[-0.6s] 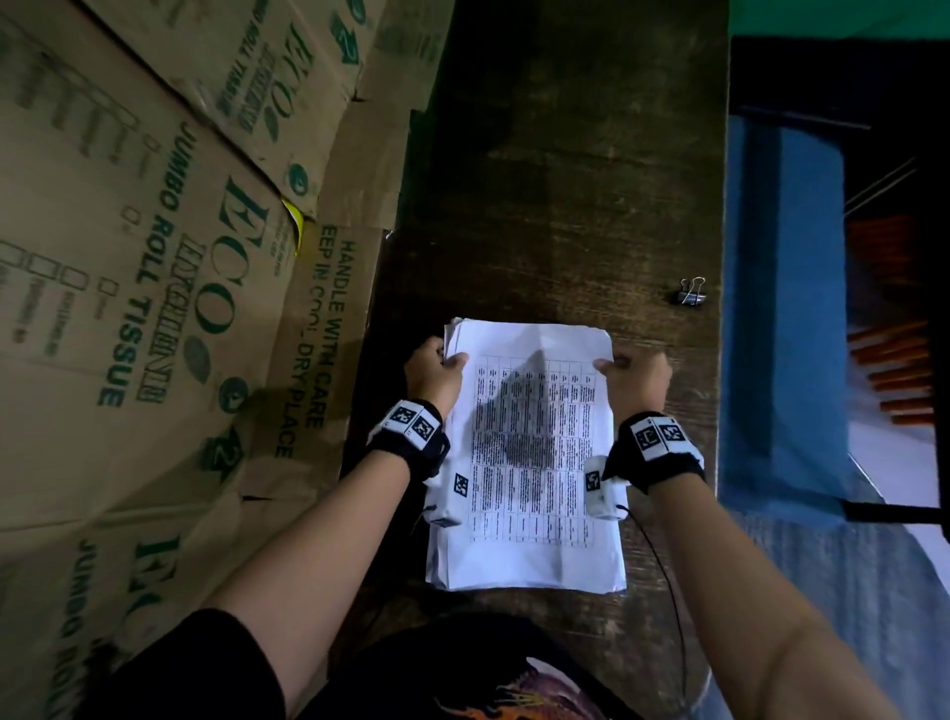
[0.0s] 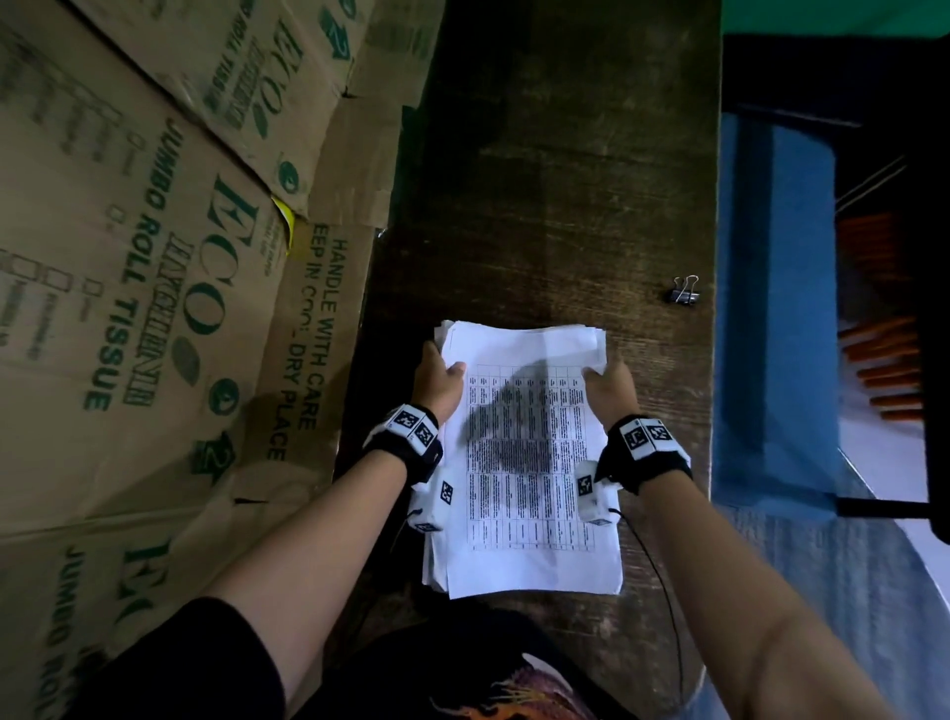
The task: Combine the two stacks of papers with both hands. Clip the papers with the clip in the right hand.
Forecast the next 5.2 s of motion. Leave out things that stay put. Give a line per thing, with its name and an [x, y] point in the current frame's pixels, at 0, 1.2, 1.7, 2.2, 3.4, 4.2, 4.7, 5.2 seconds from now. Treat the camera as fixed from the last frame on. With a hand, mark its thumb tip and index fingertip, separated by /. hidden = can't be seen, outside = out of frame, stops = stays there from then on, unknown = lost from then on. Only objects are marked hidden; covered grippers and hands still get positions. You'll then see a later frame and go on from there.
black binder clip: [683, 294] [680, 290] [609, 304] [533, 341] [528, 335] [528, 337] [531, 328] [551, 326]
left hand: [457, 361]/[430, 340] [485, 366]/[480, 331] [475, 367]/[476, 326] [489, 361]/[477, 350] [495, 362]/[508, 328] [483, 369]/[465, 327] [479, 365]/[464, 365] [492, 374]/[487, 358]
right hand: [588, 373]/[602, 362] [677, 306]/[690, 286] [616, 303]/[629, 311] [541, 353]/[539, 332] [541, 334]/[535, 321] [545, 335]/[536, 339] [533, 370]/[541, 364] [545, 362]/[543, 335]

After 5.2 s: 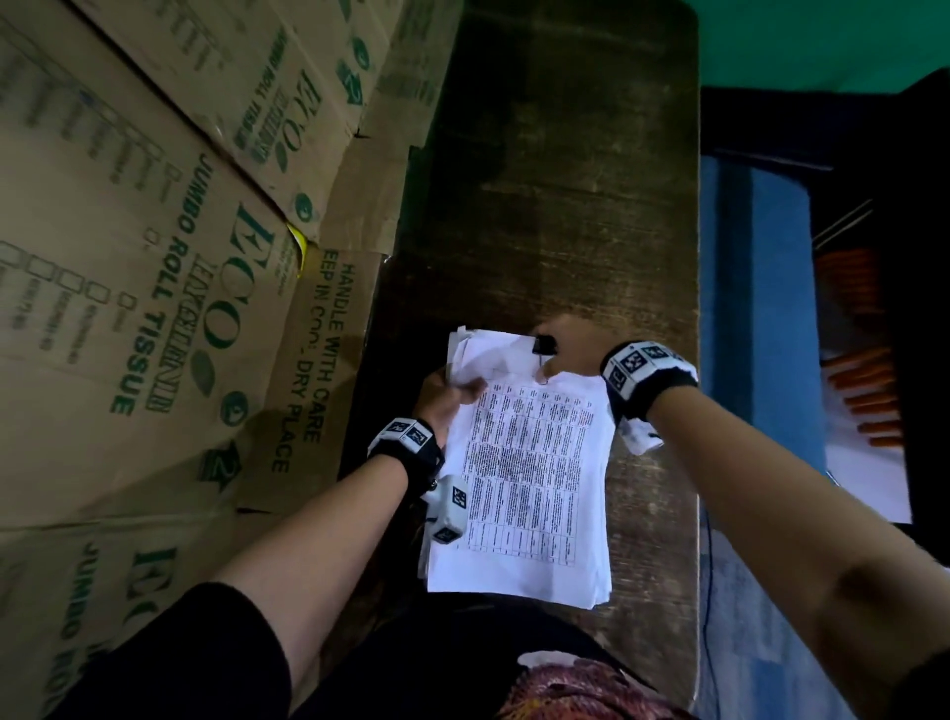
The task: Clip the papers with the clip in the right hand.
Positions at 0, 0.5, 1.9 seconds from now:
stack of printed white papers: [522, 465] [526, 414] [628, 268]
black binder clip: [545, 344] [526, 287] [646, 186]
left hand: [490, 389]/[485, 374] [466, 348]/[473, 331] [570, 330]/[566, 289]
right hand: [540, 378]/[537, 354] [574, 431]/[579, 421] [645, 353]/[663, 306]

